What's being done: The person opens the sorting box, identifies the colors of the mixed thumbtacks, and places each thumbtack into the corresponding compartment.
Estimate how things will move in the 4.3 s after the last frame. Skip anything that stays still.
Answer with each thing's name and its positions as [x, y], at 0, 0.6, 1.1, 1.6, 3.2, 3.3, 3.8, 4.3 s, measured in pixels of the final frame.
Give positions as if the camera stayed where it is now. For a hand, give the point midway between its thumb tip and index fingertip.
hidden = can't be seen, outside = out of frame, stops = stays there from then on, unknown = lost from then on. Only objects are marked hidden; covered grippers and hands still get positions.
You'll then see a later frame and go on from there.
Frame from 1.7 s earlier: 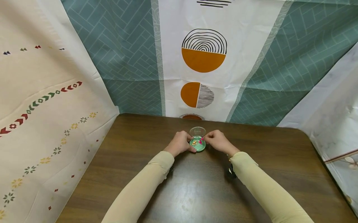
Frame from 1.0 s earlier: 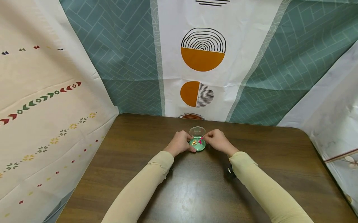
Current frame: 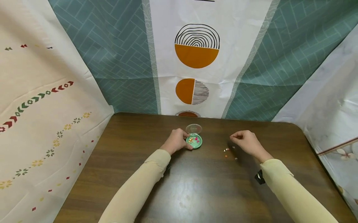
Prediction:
pink thumbtack: [228, 149] [228, 149] [228, 150] [229, 149] [231, 149] [231, 149] [223, 137] [212, 130]
right hand: [229, 139] [228, 151] [227, 150] [228, 151] [231, 151] [231, 150] [222, 138] [210, 132]

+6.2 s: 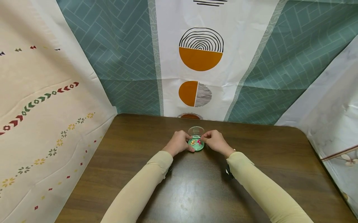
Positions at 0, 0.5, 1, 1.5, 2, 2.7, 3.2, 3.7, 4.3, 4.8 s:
orange thumbtack: [229, 159] [229, 159] [229, 159] [229, 159] [229, 160] [228, 156] [223, 143] [216, 138] [211, 137] [219, 129]
right hand: [200, 139] [210, 136] [227, 150] [229, 160] [229, 160] [228, 156] [221, 144] [215, 141] [211, 139] [218, 131]

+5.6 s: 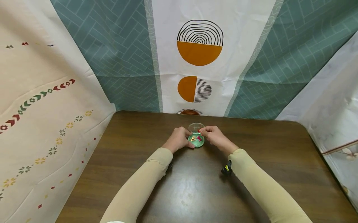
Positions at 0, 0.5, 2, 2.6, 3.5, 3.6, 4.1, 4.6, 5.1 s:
orange thumbtack: [199, 131] [194, 136] stops
green thumbtack: [234, 145] [234, 145] [234, 145] [234, 145] [236, 146] [236, 146] [236, 146] [236, 145] [226, 138]
right hand: [198, 132] [193, 136] [192, 135] [218, 125] [235, 145] [235, 146] [235, 146] [234, 145] [224, 139]

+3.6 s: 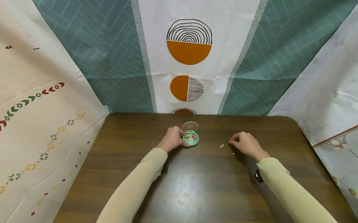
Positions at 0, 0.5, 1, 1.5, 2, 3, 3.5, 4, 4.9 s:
green thumbtack: [229, 143] [229, 143] [229, 142] [219, 136] [199, 135] [192, 140] stops
right hand: [229, 144] [228, 143] [228, 142] [217, 137] [198, 136] [191, 141] [199, 138] [224, 141] [232, 155]

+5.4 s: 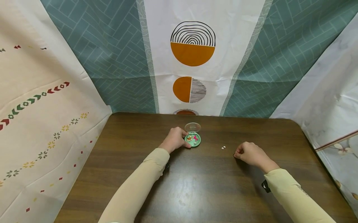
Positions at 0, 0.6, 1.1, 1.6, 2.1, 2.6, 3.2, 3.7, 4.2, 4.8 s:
small metallic thumbtack: [234, 156] [233, 156] [225, 146] [213, 139] [199, 139] [194, 141] [193, 141] stops
right hand: [234, 157] [233, 155] [225, 148] [212, 141] [197, 140] [192, 141] [192, 141] [198, 139] [219, 137] [225, 147]

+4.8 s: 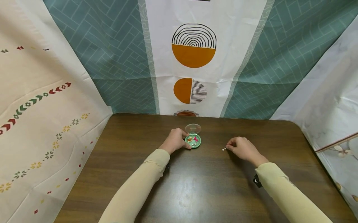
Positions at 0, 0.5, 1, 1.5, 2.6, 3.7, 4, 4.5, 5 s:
small metallic thumbtack: [225, 148] [225, 148] [225, 148] [225, 140] [203, 134] [190, 140] stops
right hand: [226, 148] [224, 149] [224, 149] [224, 140] [201, 135] [189, 142] [190, 143] [192, 140] [215, 138]

